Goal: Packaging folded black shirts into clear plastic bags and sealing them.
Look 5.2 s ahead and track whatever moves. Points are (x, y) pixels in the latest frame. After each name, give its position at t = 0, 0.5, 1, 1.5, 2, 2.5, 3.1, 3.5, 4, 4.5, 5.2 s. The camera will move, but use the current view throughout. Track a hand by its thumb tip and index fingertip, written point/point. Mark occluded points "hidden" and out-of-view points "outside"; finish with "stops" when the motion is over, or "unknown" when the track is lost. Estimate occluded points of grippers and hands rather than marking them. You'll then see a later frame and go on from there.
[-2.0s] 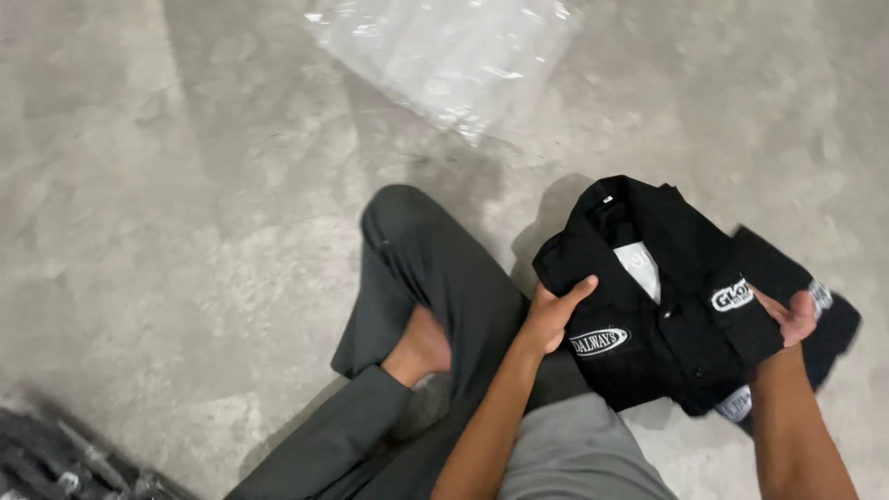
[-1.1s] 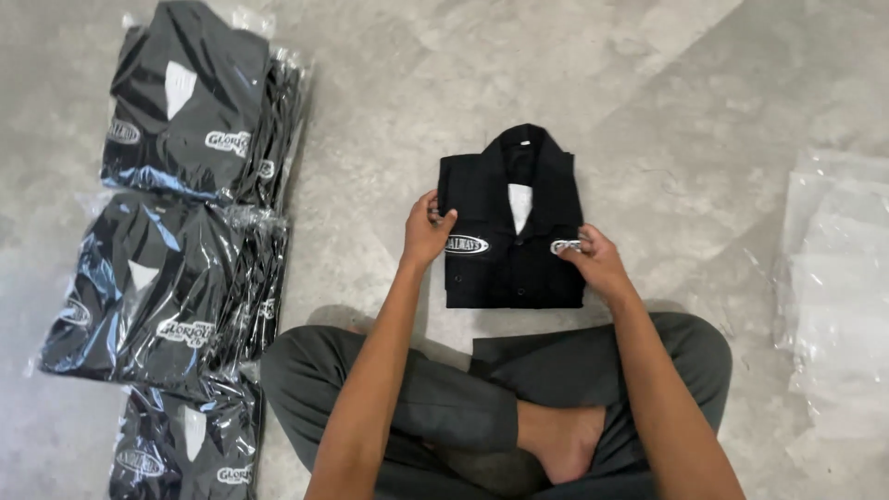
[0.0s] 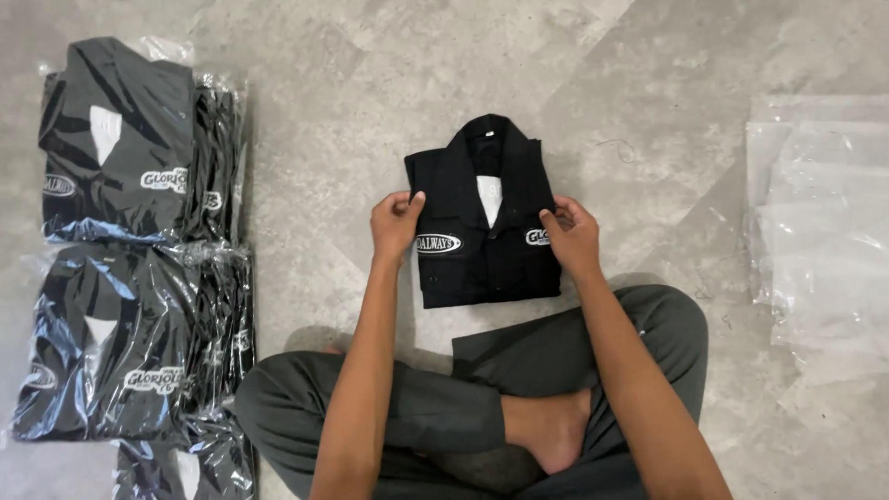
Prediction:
folded black shirt with white logos: (483, 219) (478, 231) (468, 205) stops
clear plastic bag: (833, 257) (833, 257) (833, 257) (881, 254) (857, 251) (522, 204) (356, 227) (353, 227) (358, 226) (371, 220) (364, 225)
left hand: (425, 196)/(415, 196) (415, 208)/(413, 205) (586, 236)/(598, 230) (735, 336)/(730, 304) (690, 260)/(685, 234) (453, 198)/(445, 176) (433, 248)/(422, 216) (440, 245)/(431, 210) (448, 240)/(426, 203) (454, 242)/(421, 200) (447, 248)/(415, 205)
right hand: (542, 212)/(548, 198) (535, 220)/(543, 210) (679, 246)/(688, 228) (775, 306)/(780, 299) (817, 287)/(820, 272) (654, 196)/(685, 180) (450, 232)/(466, 206) (459, 249)/(467, 202) (458, 242)/(457, 239) (483, 211)/(478, 211) (442, 200)/(445, 198)

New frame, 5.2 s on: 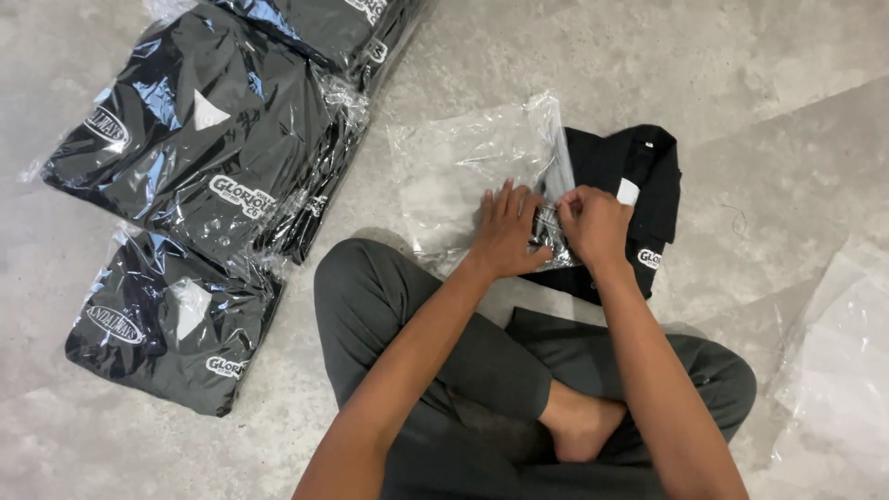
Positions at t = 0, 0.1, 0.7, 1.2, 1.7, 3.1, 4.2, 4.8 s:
folded black shirt with white logos: (618, 206) (618, 206) (618, 206) (618, 206) (618, 206) (674, 223) (625, 226) (625, 236)
clear plastic bag: (479, 183) (483, 187) (490, 199) (494, 211) (501, 194) (482, 187) (462, 188) (477, 176)
left hand: (550, 252)/(538, 197) (534, 221)/(537, 185) (537, 220)/(533, 179) (532, 186)/(527, 149) (526, 175)/(520, 137) (534, 216)/(533, 182) (570, 257)/(582, 215) (503, 201)/(500, 190)
right hand: (564, 207)/(567, 208) (557, 216)/(559, 219) (588, 181)/(591, 177) (569, 189)/(569, 187) (651, 200)/(648, 197) (747, 280)/(696, 265) (573, 256)/(625, 235) (586, 293)/(643, 234)

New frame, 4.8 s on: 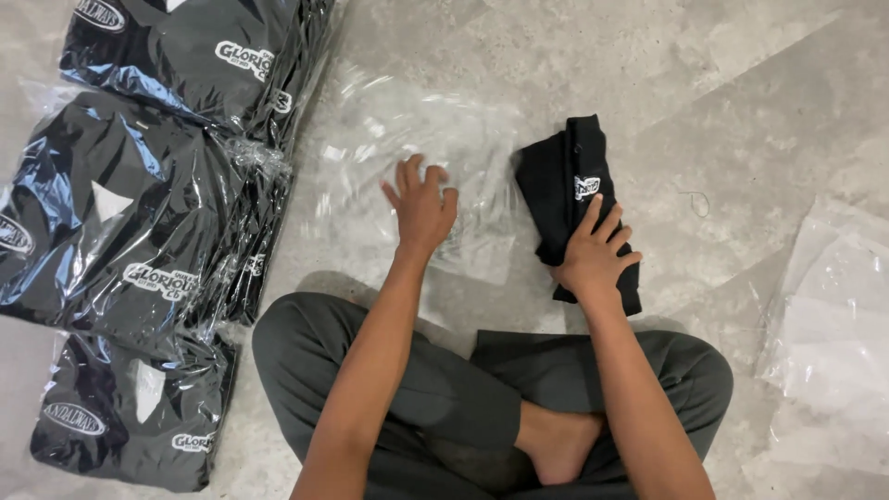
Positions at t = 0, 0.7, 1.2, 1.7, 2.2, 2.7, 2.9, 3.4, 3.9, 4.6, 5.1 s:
folded black shirt with white logos: (581, 206) (651, 190) (602, 222) (507, 260) (496, 252) (526, 225) (529, 227) (482, 208) (471, 226) (464, 177) (464, 174)
clear plastic bag: (417, 174) (434, 138) (454, 137) (450, 118) (433, 103) (409, 107) (413, 109) (393, 119) (385, 109) (392, 112) (406, 107)
left hand: (448, 194)/(444, 182) (465, 226)/(463, 195) (467, 214)/(461, 211) (462, 170)/(463, 171) (449, 155)/(457, 147) (456, 167)/(461, 155) (459, 169)/(464, 158) (460, 167)/(458, 161) (439, 152)/(440, 135) (480, 201)/(486, 188) (451, 222)/(375, 212)
right hand: (555, 270)/(601, 198) (632, 234)/(653, 206) (599, 263)/(584, 247) (507, 304)/(533, 236) (517, 288)/(523, 215) (545, 266)/(541, 238) (542, 264)/(536, 237) (453, 240)/(483, 207) (455, 261)/(475, 208) (457, 213)/(485, 180) (457, 204)/(493, 161)

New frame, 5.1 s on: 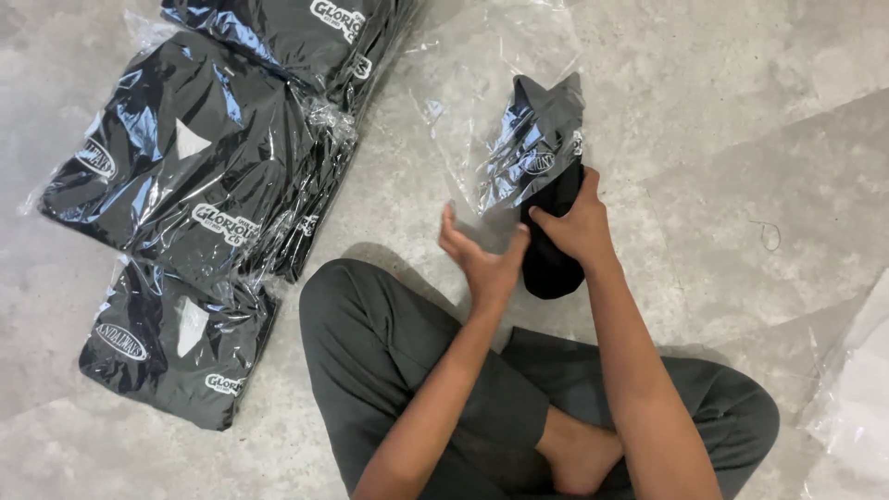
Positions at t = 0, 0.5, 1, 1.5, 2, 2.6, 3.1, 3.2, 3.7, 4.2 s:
folded black shirt with white logos: (547, 181) (578, 197) (566, 182) (532, 123) (539, 132) (525, 112) (529, 116) (535, 118) (548, 138) (584, 164)
clear plastic bag: (500, 104) (551, 118) (559, 131) (525, 114) (538, 131) (525, 116) (528, 121) (538, 122) (553, 142) (583, 169)
left hand: (525, 226)/(448, 203) (537, 219)/(530, 227) (546, 246)/(541, 248) (545, 238)/(542, 239) (541, 238)/(543, 253) (531, 244)/(537, 258) (507, 232)/(493, 229) (503, 235)/(479, 225) (488, 244)/(483, 234) (515, 267)/(508, 218)
right hand: (532, 209)/(575, 172) (566, 219)/(611, 196) (566, 220)/(600, 183) (522, 162)/(581, 110) (546, 164)/(560, 133) (482, 174)/(508, 97) (603, 192)/(599, 166) (647, 211)/(636, 205) (650, 240)/(648, 243) (651, 280)/(675, 253)

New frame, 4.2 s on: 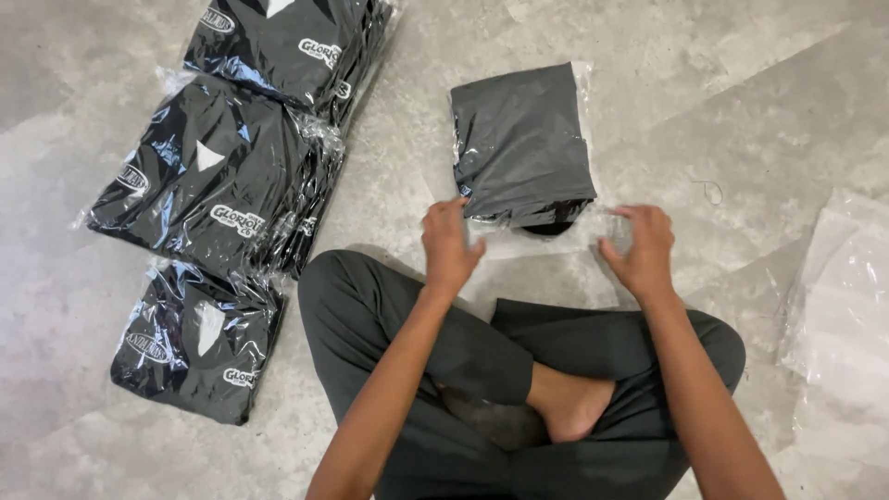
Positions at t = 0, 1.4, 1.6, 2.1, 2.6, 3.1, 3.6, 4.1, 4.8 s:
left hand: (481, 243)/(467, 201) (448, 274)/(487, 230) (436, 275)/(467, 256) (449, 267)/(465, 259) (449, 262)/(455, 261) (461, 249)/(452, 246) (457, 238)/(452, 240) (457, 235)/(445, 238) (535, 218)/(531, 169)
right hand: (602, 239)/(615, 211) (610, 264)/(578, 231) (597, 247)/(591, 244) (595, 255)/(592, 251) (603, 258)/(597, 252) (611, 243)/(622, 243) (614, 231)/(619, 232) (592, 223)/(610, 227) (542, 220)/(550, 170)

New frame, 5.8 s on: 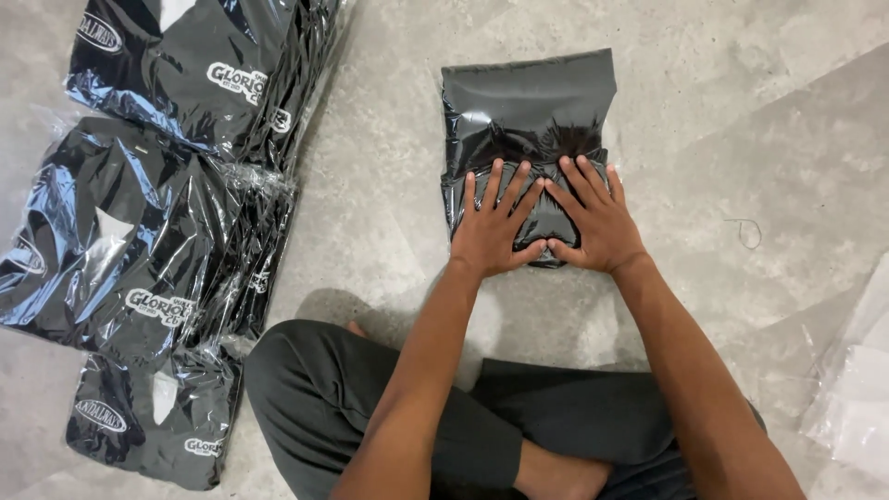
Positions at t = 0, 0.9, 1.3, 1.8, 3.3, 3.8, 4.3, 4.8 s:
folded black shirt with white logos: (528, 153) (527, 156) (530, 152) (564, 197) (556, 223) (536, 238) (206, 346) (171, 400)
clear plastic bag: (531, 153) (531, 156) (535, 152) (567, 197) (561, 223) (538, 236) (207, 344) (172, 398)
left hand: (545, 241)/(542, 182) (550, 238)/(544, 171) (564, 260)/(576, 264) (536, 189)/(540, 174) (499, 211)/(471, 161) (460, 216)/(449, 205) (112, 362)/(106, 349) (76, 436)/(82, 425)
right hand: (543, 242)/(544, 181) (579, 191)/(580, 157) (590, 146)/(604, 135) (643, 240)/(640, 231) (610, 223)/(673, 209) (574, 246)/(590, 235) (303, 325)/(296, 320) (241, 381)/(262, 373)

